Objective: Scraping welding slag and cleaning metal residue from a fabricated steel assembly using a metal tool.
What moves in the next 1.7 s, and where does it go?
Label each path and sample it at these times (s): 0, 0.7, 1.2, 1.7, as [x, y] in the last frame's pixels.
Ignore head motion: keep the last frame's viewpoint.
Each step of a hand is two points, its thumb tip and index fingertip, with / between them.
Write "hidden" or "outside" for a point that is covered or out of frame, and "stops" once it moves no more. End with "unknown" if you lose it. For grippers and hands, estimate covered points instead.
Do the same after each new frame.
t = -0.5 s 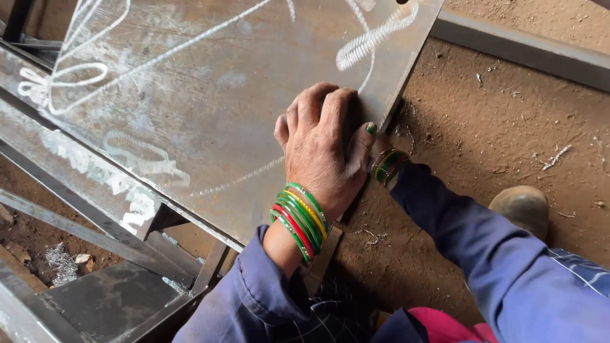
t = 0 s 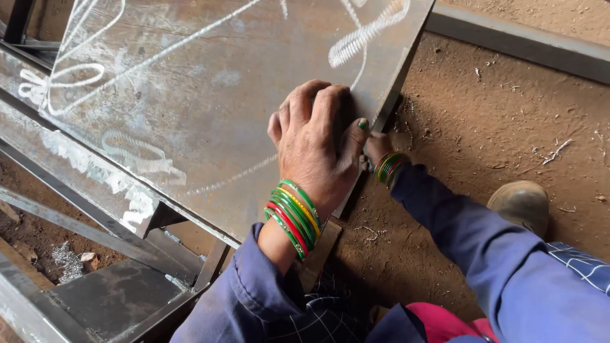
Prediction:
right hand: [363, 135]/[360, 143] [359, 176]/[357, 174] [350, 160]/[353, 169] [353, 184]/[349, 182]

